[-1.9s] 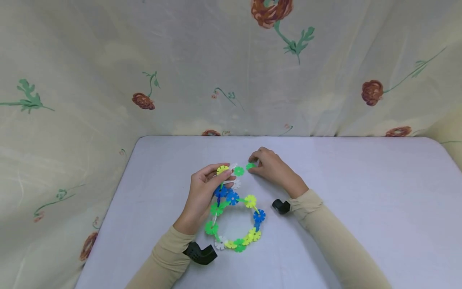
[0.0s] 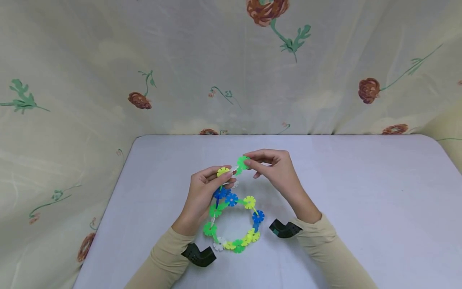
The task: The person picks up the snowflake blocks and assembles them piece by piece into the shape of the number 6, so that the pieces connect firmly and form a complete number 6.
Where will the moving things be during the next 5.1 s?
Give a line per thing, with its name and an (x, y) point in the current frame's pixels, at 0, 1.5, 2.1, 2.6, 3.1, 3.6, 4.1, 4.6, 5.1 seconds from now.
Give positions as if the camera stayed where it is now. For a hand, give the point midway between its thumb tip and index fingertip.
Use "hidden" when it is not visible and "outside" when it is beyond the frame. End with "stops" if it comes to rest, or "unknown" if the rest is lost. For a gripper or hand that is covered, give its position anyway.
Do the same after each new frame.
green snowflake block: (243, 162) (221, 162) (223, 163) (226, 166) (225, 169) (223, 169) stops
white snowflake block: (234, 183) (233, 183) (242, 162) (238, 165) (235, 170) (232, 168) stops
blue snowflake block: (226, 192) (226, 192) (226, 192) (226, 192) (226, 192) (226, 192) (225, 191) (238, 174) (243, 167)
white snowflake block: (233, 169) (215, 170) (218, 171) (220, 173) (219, 176) (216, 177) stops
left hand: (235, 169) (222, 162) (225, 164) stops
right hand: (249, 159) (237, 181) (247, 162) (243, 165) (241, 169) (239, 167) (228, 188) (242, 172) (248, 163)

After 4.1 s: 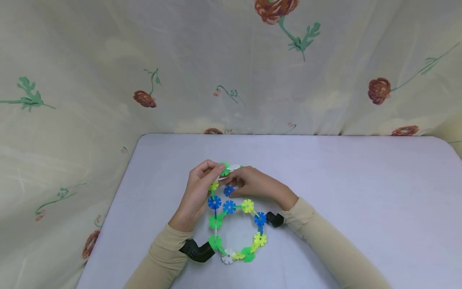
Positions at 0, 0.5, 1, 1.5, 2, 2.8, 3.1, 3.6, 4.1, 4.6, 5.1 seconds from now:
blue snowflake block: (229, 191) (243, 175) (248, 167) (247, 167) (245, 169) stops
green snowflake block: (240, 171) (240, 171) (240, 171) (240, 171) (240, 171) (240, 171) (240, 171) (240, 171) (241, 173) (248, 172) (260, 166)
right hand: (232, 188) (247, 172) (253, 164) (252, 165) (250, 166) (250, 168) (249, 165) (251, 162) (244, 169) (249, 170) (263, 166)

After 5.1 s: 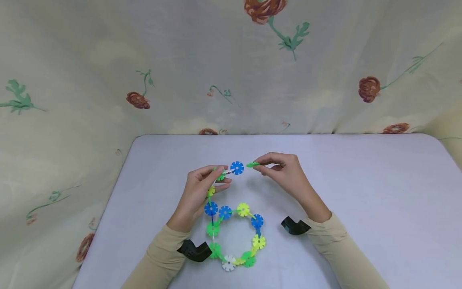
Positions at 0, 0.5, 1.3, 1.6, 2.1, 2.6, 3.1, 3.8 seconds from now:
multicolored snowflake block assembly: (230, 222) (230, 223) (233, 225) (232, 225) (234, 225) (241, 224) (244, 221) (244, 221)
green snowflake block: (220, 176) (221, 178) (222, 180) (222, 180) (224, 179) (233, 177) (237, 176) (237, 176)
white snowflake block: (228, 172) (229, 174) (230, 176) (230, 176) (232, 176) (240, 174) (244, 176) (244, 175)
blue snowflake block: (237, 168) (239, 171) (239, 173) (239, 174) (241, 174) (249, 173) (253, 176) (252, 174)
green snowflake block: (253, 165) (252, 169) (249, 172) (248, 174) (251, 172) (259, 172) stops
white snowflake block: (214, 183) (215, 184) (217, 187) (216, 186) (218, 186) (227, 182) (231, 181) (231, 182)
left hand: (231, 167) (232, 168) (233, 170) (233, 170) (235, 169) (242, 171) (246, 171) (229, 188)
right hand: (257, 165) (255, 168) (255, 171) (254, 173) (257, 199) (266, 220) (270, 217) (271, 216)

